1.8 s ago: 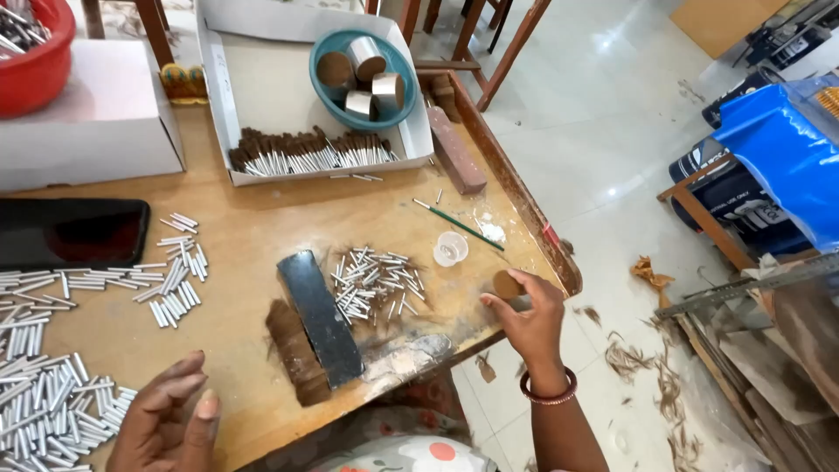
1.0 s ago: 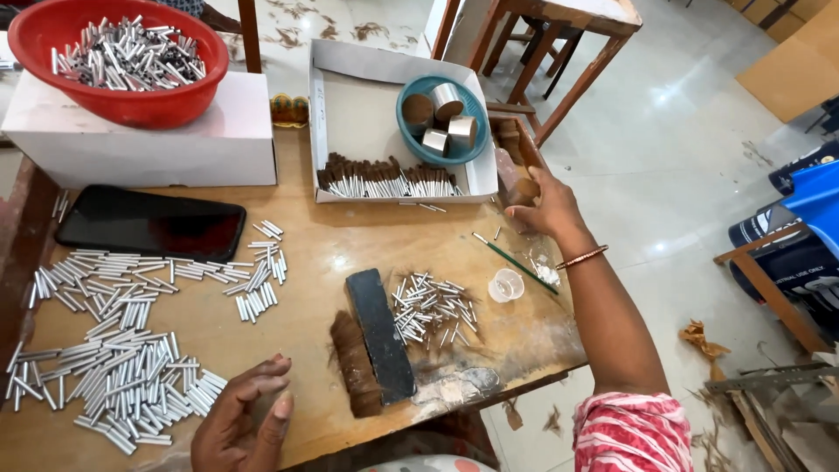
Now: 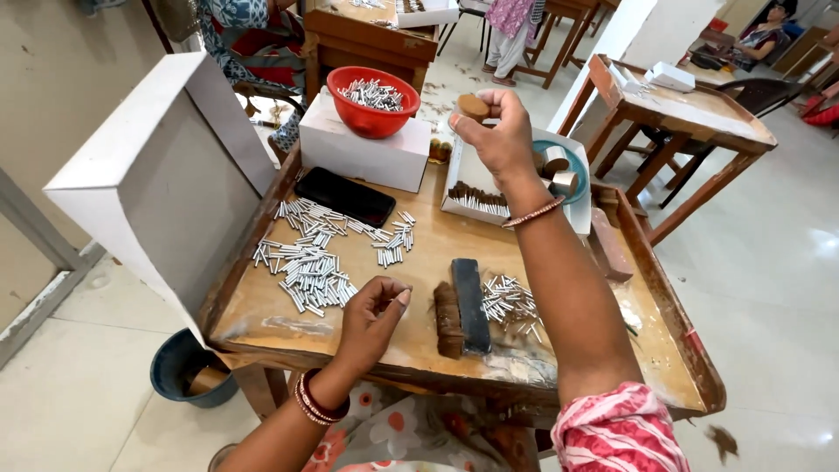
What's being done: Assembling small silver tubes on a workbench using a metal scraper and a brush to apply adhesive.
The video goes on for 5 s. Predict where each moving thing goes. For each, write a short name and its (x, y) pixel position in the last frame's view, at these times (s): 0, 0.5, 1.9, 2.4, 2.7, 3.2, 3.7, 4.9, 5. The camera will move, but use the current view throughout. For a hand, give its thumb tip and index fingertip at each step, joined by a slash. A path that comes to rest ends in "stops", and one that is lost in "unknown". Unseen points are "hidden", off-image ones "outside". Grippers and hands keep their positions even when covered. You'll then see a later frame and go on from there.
brown-topped metal cylinder: (472, 109) (473, 126) (445, 132) (445, 139) (449, 147) (547, 161) (638, 204) (612, 238) (612, 238)
left hand: (405, 297)/(406, 295) (409, 303)/(413, 300) (383, 320)/(400, 313) (379, 323)/(386, 327) (379, 321)/(384, 324) (377, 316)/(381, 315) (369, 283)/(385, 284) (385, 290)/(389, 276) (390, 291)/(390, 272)
right hand: (453, 118)/(472, 100) (459, 138)/(470, 118) (433, 141)/(440, 127) (431, 144)/(438, 135) (438, 151)/(445, 144) (547, 168)/(549, 159) (636, 199)/(642, 200) (767, 307)/(797, 313) (704, 319)/(736, 318)

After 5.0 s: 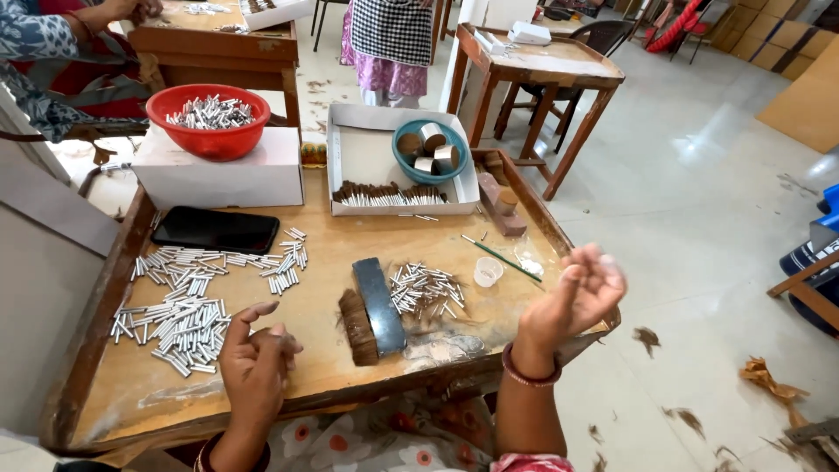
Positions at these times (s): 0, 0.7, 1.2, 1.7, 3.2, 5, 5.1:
dark flat metal scraper: (379, 305) (362, 308) (360, 314) (308, 286) stops
flat strip of brown bristles: (357, 326) (351, 335) (351, 339) (351, 335) (342, 325) (339, 283) (339, 283)
left hand: (279, 327)/(275, 306) (360, 373)/(351, 302) (364, 379)/(348, 291) (281, 307)/(273, 290) (297, 266)/(311, 246) outside outside
right hand: (579, 268)/(604, 259) (374, 350)/(381, 337) (378, 353)/(383, 339) (469, 292)/(475, 283) (345, 315)/(327, 265) (421, 248)/(433, 238) (435, 248)/(447, 240)

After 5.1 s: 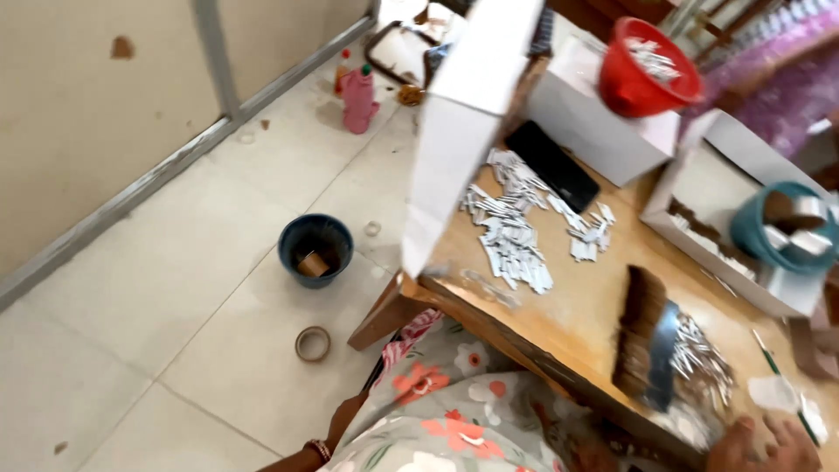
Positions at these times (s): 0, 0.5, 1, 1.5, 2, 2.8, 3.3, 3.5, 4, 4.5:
flat strip of brown bristles: (637, 333) (637, 333) (637, 333) (630, 362) (620, 354) (603, 349) (627, 339) (621, 342) (623, 343) (638, 342)
left hand: (381, 419)/(378, 409) (528, 362)/(539, 343) (671, 300)/(675, 273) (649, 324)/(667, 295) (625, 337)/(641, 313) (693, 276)/(672, 258) (687, 262)/(689, 262) (680, 271)/(682, 269) (670, 272)/(671, 273) (667, 311)/(670, 301)
right hand: (737, 403)/(757, 410) (765, 429)/(794, 428) (694, 377)/(726, 319) (658, 360)/(670, 325) (657, 349)/(663, 326) (646, 296)/(659, 289) (701, 321)/(718, 294) (636, 357)/(654, 323) (680, 353)/(704, 319) (641, 393)/(661, 352)

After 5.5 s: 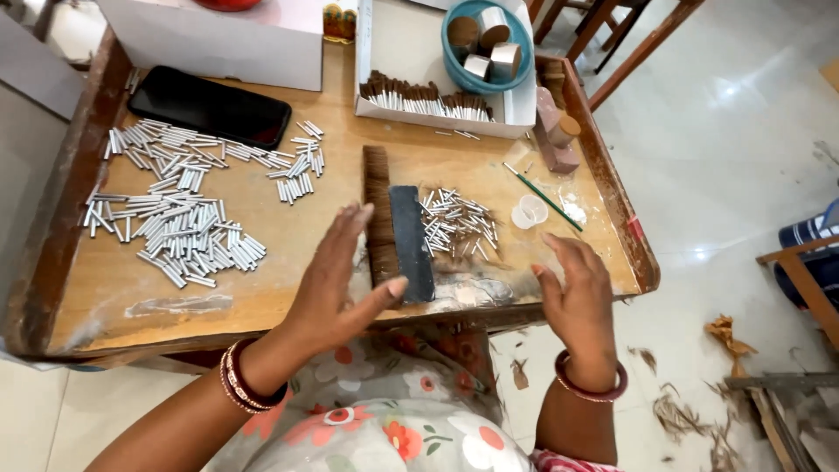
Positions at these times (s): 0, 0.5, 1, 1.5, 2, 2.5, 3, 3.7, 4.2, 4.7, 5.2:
left hand: (404, 299)/(372, 215) (342, 247)/(328, 218) (339, 247)/(328, 220) (336, 245)/(330, 223) (339, 246)/(336, 226) (337, 245)/(332, 228) (333, 243)/(328, 225) (331, 241)/(326, 224) (334, 247)/(332, 227) (315, 167)/(310, 134) (351, 222)/(328, 175)
right hand: (540, 263)/(546, 236) (530, 274)/(530, 272) (572, 325)/(583, 311) (586, 221)/(593, 218) (585, 221)/(591, 224) (413, 222)/(417, 218) (386, 224)/(386, 221) (379, 252)/(375, 214) (417, 251)/(434, 191) (485, 244)/(487, 232) (489, 248)/(489, 236)

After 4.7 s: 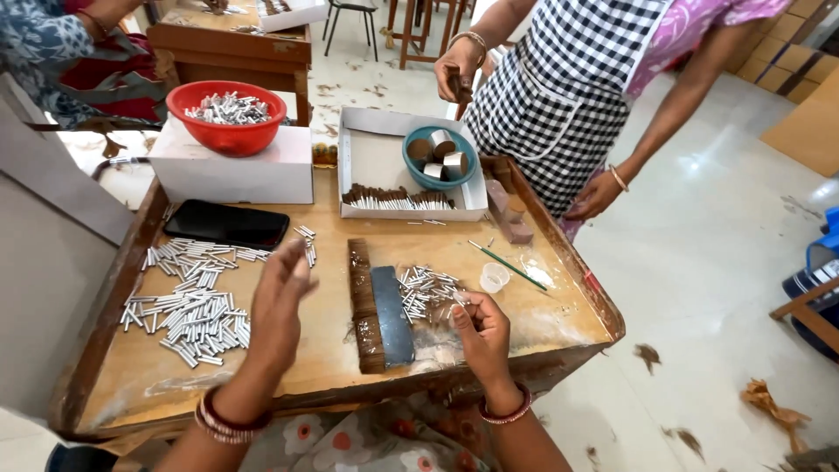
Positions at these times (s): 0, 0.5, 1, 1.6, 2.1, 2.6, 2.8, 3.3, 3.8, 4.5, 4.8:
small tuft of brown bristles: hidden hidden hidden hidden hidden hidden hidden hidden (373, 373) (396, 370) (395, 379)
left hand: (302, 264)/(299, 241) (333, 303)/(312, 269) (320, 322)/(310, 300) (313, 320)/(303, 301) (311, 331)/(302, 313) (330, 373)/(342, 325) (327, 374)/(339, 321) (324, 358)/(294, 324) (369, 388)/(361, 366) (388, 371)/(382, 383) (390, 380)/(384, 384)
right hand: (455, 310)/(456, 300) (459, 313)/(459, 303) (460, 311)/(461, 301) (462, 311)/(466, 299) (446, 326)/(452, 312) (393, 385)/(392, 345) (421, 357)/(408, 309) (383, 377)/(384, 371) (382, 374)/(386, 367) (406, 375)/(411, 368) (405, 373)/(405, 375)

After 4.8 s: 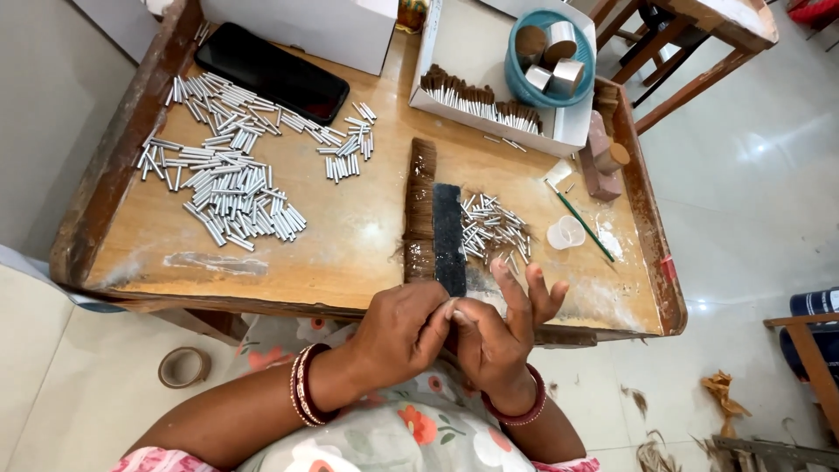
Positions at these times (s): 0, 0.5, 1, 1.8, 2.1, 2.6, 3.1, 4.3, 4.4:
small tuft of brown bristles: (451, 307) (445, 298) (499, 297) (508, 294) (495, 296) (495, 302) hidden hidden hidden
left hand: (448, 308)/(440, 310) (444, 302)/(439, 308) (334, 147)/(340, 143) (320, 141)/(329, 129) (476, 275)/(477, 272) (466, 283)/(470, 285) (468, 294)/(470, 294) (421, 306)/(416, 217) (431, 301)/(412, 217)
right hand: (463, 304)/(459, 304) (445, 311)/(451, 294) (510, 300)/(509, 293) (511, 296)/(512, 290) (505, 302)/(500, 295) (500, 305)/(504, 298) (481, 317)/(510, 303) (463, 297)/(476, 272) (451, 303)/(461, 283)

